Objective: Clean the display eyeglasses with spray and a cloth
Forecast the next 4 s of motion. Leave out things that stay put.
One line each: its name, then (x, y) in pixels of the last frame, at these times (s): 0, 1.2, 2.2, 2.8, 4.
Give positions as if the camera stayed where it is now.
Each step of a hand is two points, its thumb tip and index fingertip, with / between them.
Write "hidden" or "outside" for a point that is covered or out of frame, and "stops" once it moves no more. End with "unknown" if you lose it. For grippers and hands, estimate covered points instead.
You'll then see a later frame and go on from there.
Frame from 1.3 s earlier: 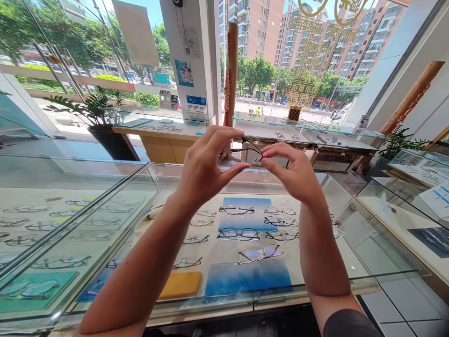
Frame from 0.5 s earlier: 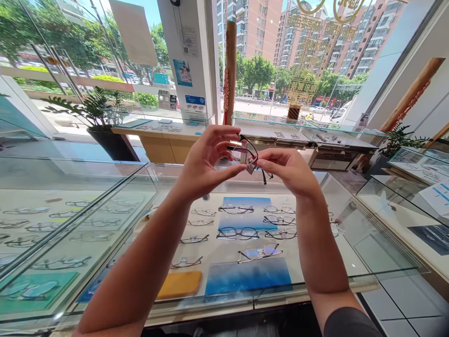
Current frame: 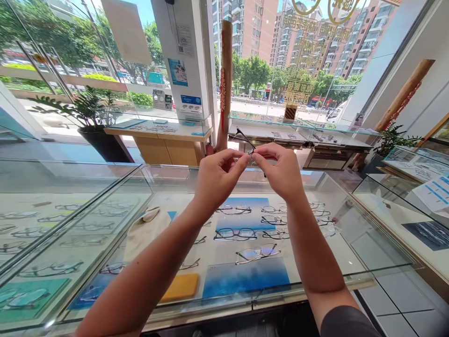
dark thin-framed eyeglasses: (247, 148) (245, 212) (238, 214) (242, 192) (231, 150)
left hand: (250, 158)/(248, 164) (236, 216)/(238, 216) (232, 211)/(235, 211) (241, 194)/(237, 195) (232, 157)/(224, 158)
right hand: (252, 154)/(249, 156) (255, 152)/(265, 171) (250, 157)/(259, 175) (246, 161)/(257, 182) (276, 146)/(272, 149)

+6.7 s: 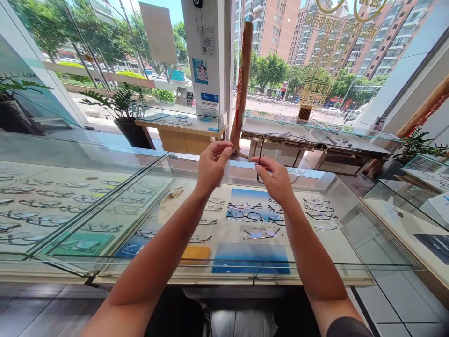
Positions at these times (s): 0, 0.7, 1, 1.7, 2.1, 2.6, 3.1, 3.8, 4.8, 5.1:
dark thin-framed eyeglasses: (259, 160) (264, 175) (256, 179) (247, 184) (255, 179) stops
small spray bottle: hidden (218, 173) (219, 177) (232, 184) (236, 184) (229, 179) (201, 169) (202, 172) stops
left hand: (231, 150)/(232, 148) (225, 177)/(221, 174) (215, 159)/(222, 180) (234, 169)/(235, 189) (239, 175)/(235, 192) (230, 169)/(230, 183) (207, 175)/(203, 173) (207, 178)/(203, 175) (182, 191)/(175, 192) (170, 182)/(166, 186)
right hand: (257, 166)/(251, 161) (262, 176)/(256, 180) (253, 181)/(249, 185) (245, 184)/(241, 192) (254, 178)/(247, 183) (257, 175)/(251, 180) (258, 174)/(252, 179) (257, 174)/(252, 179) (256, 176)/(251, 180) (255, 177)/(251, 181)

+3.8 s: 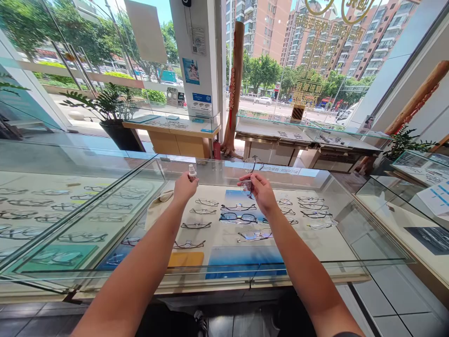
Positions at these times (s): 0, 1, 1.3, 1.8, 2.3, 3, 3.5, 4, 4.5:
dark thin-framed eyeglasses: (253, 176) (251, 176) (249, 177) (250, 178) (249, 181) (253, 176) (247, 179) (242, 182) (242, 182)
beige cleaning cloth: (159, 206) (159, 213) (159, 210) (176, 195) (201, 189) (236, 179) (235, 181) (233, 185) (231, 187)
left hand: (198, 180)/(195, 178) (171, 194)/(164, 196) (158, 186)/(153, 190) (174, 175)/(177, 174) unknown
right hand: (250, 174)/(244, 180) (248, 176)/(243, 181) (247, 177)/(243, 182) (248, 176)/(244, 181) (248, 176)/(243, 181) (250, 174)/(245, 179) (242, 179)/(238, 185) (239, 182)/(235, 189) (238, 184)/(235, 192)

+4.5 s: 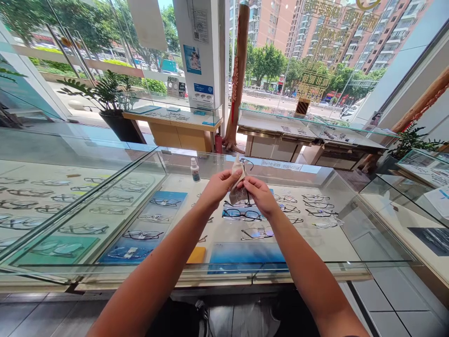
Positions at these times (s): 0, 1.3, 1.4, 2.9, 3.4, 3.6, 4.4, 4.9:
beige cleaning cloth: (238, 184) (239, 175) (239, 176) (247, 188) (245, 188) (247, 187) (250, 188) (244, 195)
left hand: (243, 170)/(239, 180) (237, 167)/(237, 178) (237, 170)/(238, 177) (249, 177)/(253, 189) (255, 186)/(254, 188) (257, 195)/(255, 186) (252, 183)/(255, 185) (249, 173)/(251, 179)
right hand: (243, 181)/(239, 188) (243, 183)/(239, 191) (245, 182)/(241, 190) (254, 172)/(246, 175) (251, 174)/(244, 176) (253, 173)/(248, 177) (254, 173)/(250, 176) (249, 176)/(244, 175)

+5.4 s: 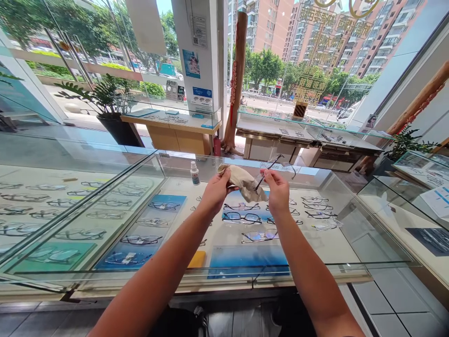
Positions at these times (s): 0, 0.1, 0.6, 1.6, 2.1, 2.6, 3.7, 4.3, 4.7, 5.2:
dark thin-framed eyeglasses: (269, 169) (264, 170) (273, 169) (283, 170) (270, 172) (267, 176) (243, 169) (245, 167) stops
beige cleaning cloth: (242, 182) (243, 177) (258, 188) (245, 193) (209, 206) (172, 219) stops
left hand: (234, 166)/(236, 173) (240, 169)/(245, 174) (257, 191)/(267, 182) (235, 169)/(240, 169) (209, 180)/(210, 185) (217, 186)/(208, 187) (238, 174)/(219, 160) (238, 174)/(222, 157) stops
right hand: (265, 171)/(260, 173) (259, 173)/(255, 175) (267, 172)/(262, 172) (286, 164)/(279, 166) (272, 170)/(267, 175) (267, 175)/(264, 183) (258, 182)/(268, 165) (259, 175)/(268, 163) stops

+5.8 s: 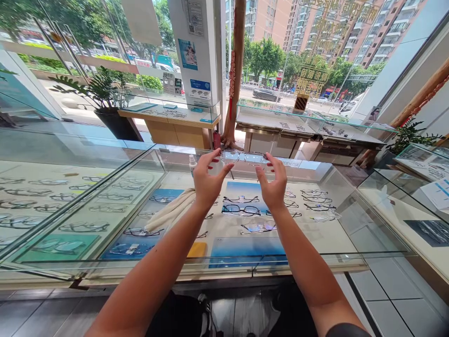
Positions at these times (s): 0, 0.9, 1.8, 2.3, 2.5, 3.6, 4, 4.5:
right hand: (257, 167)/(264, 154) (257, 167)/(263, 155) (257, 168)/(264, 155) (257, 167)/(263, 155) (257, 167)/(264, 155) (256, 170)/(262, 155) (270, 161)/(263, 158) (267, 162)/(260, 160)

